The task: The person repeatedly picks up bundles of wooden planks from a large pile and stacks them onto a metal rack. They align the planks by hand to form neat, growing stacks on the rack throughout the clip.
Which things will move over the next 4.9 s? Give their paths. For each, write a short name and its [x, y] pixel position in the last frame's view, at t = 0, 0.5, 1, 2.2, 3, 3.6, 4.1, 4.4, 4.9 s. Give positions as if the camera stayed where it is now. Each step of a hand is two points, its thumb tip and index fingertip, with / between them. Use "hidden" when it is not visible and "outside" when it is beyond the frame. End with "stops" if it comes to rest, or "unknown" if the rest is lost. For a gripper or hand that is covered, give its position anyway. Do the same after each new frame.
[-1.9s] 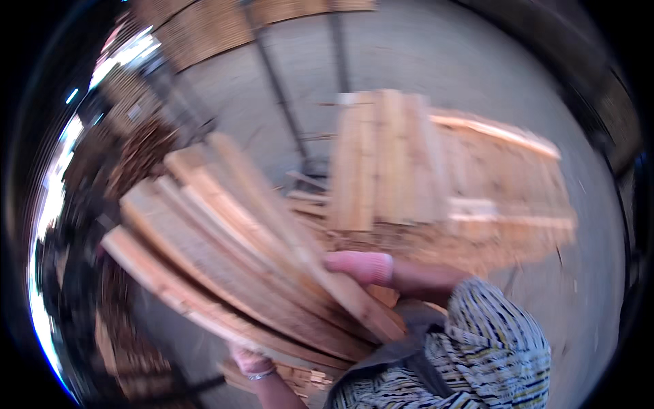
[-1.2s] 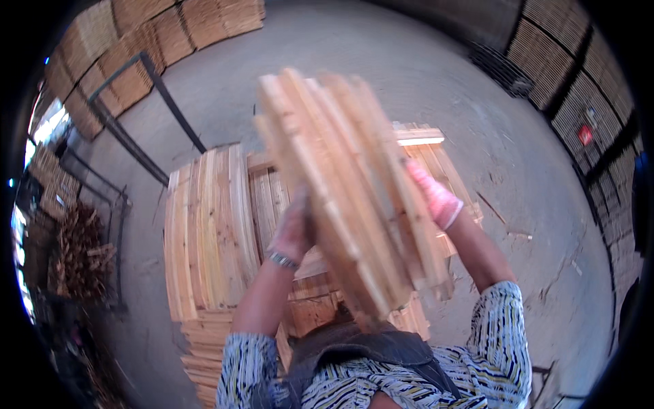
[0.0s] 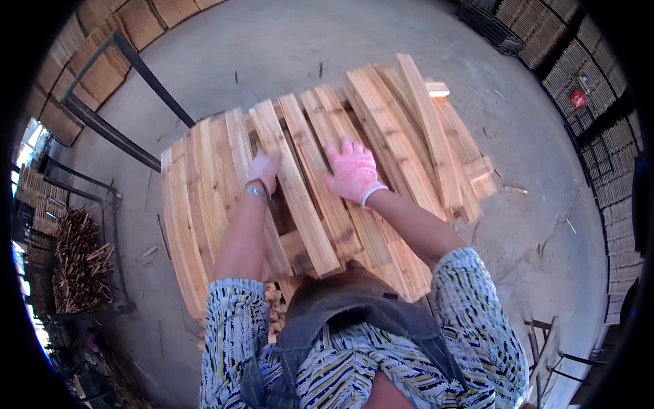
pale wooden plank: [291, 189] [291, 195] [278, 193] stops
yellowish wooden plank: [319, 179] [319, 179] [319, 179] [309, 179] [296, 187] stops
narrow wooden plank: hidden hidden hidden [349, 146] [349, 146] [332, 159] [313, 179] stops
light brown wooden plank: hidden hidden hidden [400, 141] [400, 141] [400, 141] [405, 142] [385, 152] [352, 157]
left hand: [278, 149]/[269, 149] [304, 187]/[291, 155] [271, 169]/[262, 146] [179, 182]/[179, 177] [179, 184]/[180, 179] [220, 178]/[207, 163] [230, 176]/[215, 161] stops
right hand: [329, 172]/[335, 142] [342, 184]/[347, 156] [346, 189]/[345, 152] [294, 166]/[322, 149] [288, 181]/[311, 161] [322, 159]/[327, 137] [382, 149]/[377, 122] [380, 144]/[380, 121] [340, 141]/[354, 125]

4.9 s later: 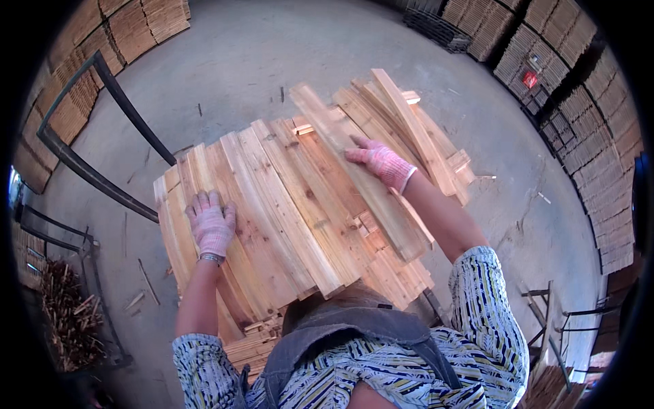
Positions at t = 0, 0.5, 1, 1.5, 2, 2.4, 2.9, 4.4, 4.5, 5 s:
light brown wooden plank: [358, 169] [329, 196] [341, 185] [341, 186] [341, 186] [341, 186] [341, 186] hidden hidden hidden
pale wooden plank: hidden [382, 160] [382, 160] [383, 137] [389, 147] [360, 176] [365, 172] stops
left hand: [230, 207]/[214, 196] [227, 205]/[212, 195] [226, 209]/[211, 196] [224, 209]/[208, 197] [227, 208]/[210, 195] [226, 208]/[209, 196] [224, 207]/[207, 196] [215, 211]/[201, 201] stops
right hand: [345, 156]/[350, 141] [310, 189]/[312, 151] [328, 168]/[334, 145] [374, 142]/[374, 120] [382, 144]/[379, 114] [337, 166]/[347, 139] [412, 136]/[413, 111] [410, 157]/[417, 144] [405, 164]/[413, 151] [397, 172]/[408, 156]

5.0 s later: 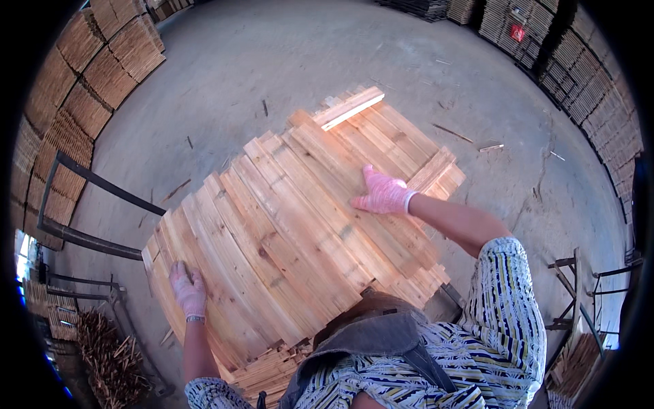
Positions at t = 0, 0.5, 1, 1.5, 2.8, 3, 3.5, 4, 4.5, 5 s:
bundle of wide wooden planks: hidden hidden hidden hidden outside outside outside [338, 403] outside outside
left hand: [194, 273]/[180, 263] [198, 280]/[185, 274] [230, 261]/[212, 267] [342, 400]/[336, 393] outside outside outside [344, 406]/[346, 397] outside outside
right hand: [356, 198]/[371, 171] [358, 155]/[362, 139] [372, 122]/[373, 107] [303, 389]/[290, 385] outside outside outside [336, 404]/[337, 387] outside outside

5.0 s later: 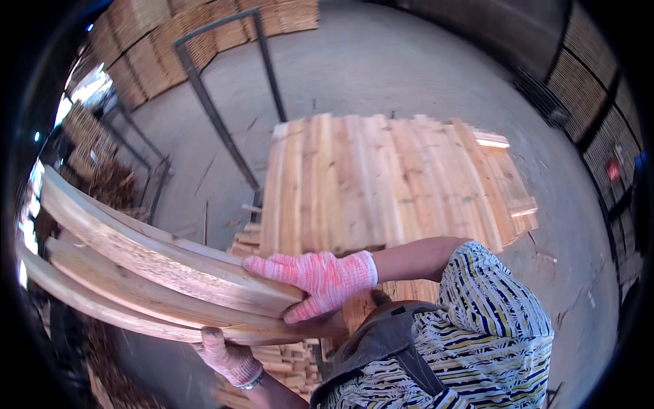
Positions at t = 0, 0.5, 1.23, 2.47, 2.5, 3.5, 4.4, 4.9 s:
bundle of wide wooden planks: [169, 281] [235, 157] [386, 198] [393, 204] [398, 202] [427, 195] [482, 189] [486, 191]
few wide pale planks: hidden hidden [439, 183] [465, 187] [469, 185] [485, 185] stops
left hand: [209, 328]/[187, 307] [301, 228]/[272, 200] [381, 175]/[388, 180] [398, 178]/[393, 187] [399, 176]/[395, 185] [425, 174]/[421, 175] [406, 201]/[397, 183] [405, 203]/[398, 185]
right hand: [293, 318]/[251, 253] [328, 239]/[347, 152] [432, 183]/[440, 160] [459, 184]/[460, 164] [463, 180]/[463, 162] [456, 177]/[461, 168] [473, 184]/[482, 164] [484, 184]/[486, 172]

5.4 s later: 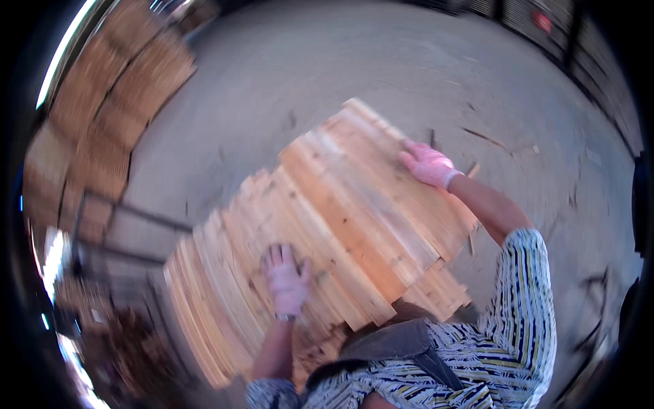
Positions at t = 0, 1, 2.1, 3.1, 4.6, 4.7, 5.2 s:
bundle of wide wooden planks: [414, 158] hidden hidden hidden [408, 200] [408, 200] hidden
bundle of narrow wooden slats: hidden hidden [301, 402] [324, 400] [160, 338] [159, 333] [345, 216]
left hand: [307, 262]/[286, 246] [319, 405]/[322, 398] [324, 397]/[332, 393] [326, 402]/[331, 392] [203, 351]/[199, 337] [214, 333]/[198, 330] [195, 269]/[202, 262]
right hand: [400, 160]/[403, 143] [327, 387]/[331, 380] [303, 406]/[293, 388] [330, 406]/[325, 383] [244, 362]/[210, 294] [243, 361]/[212, 290] [325, 232]/[342, 186]

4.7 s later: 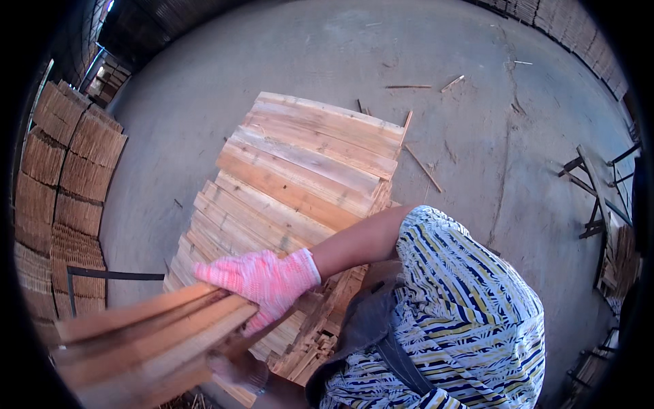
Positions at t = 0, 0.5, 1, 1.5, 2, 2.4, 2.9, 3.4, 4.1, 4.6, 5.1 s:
bundle of narrow wooden slats: [163, 337] [292, 162] [309, 160] [311, 147] [335, 110] [318, 146] [345, 159] [396, 217] [373, 210] [390, 205] [403, 191]
small bunch of wooden slats: hidden [213, 287] [232, 298] [236, 292] [234, 296] [238, 301] [241, 338] [257, 379] [263, 379] [295, 386] [316, 375]
left hand: [219, 326]/[205, 332] [182, 268]/[188, 265] [222, 285]/[212, 287] [237, 282]/[206, 288] [241, 288]/[212, 294] [243, 285]/[224, 296] [213, 326]/[218, 315] [232, 389]/[232, 372] [243, 396]/[240, 377] [280, 401]/[276, 389] [313, 367]/[310, 359]
right hand: [250, 332]/[195, 259] [280, 180]/[281, 142] [296, 164]/[299, 142] [307, 146]/[284, 118] [331, 112]/[318, 88] [315, 150]/[295, 122] [319, 166]/[323, 141] [392, 203]/[400, 195] [372, 194]/[378, 189] [384, 185]/[380, 183] [402, 164]/[396, 167]

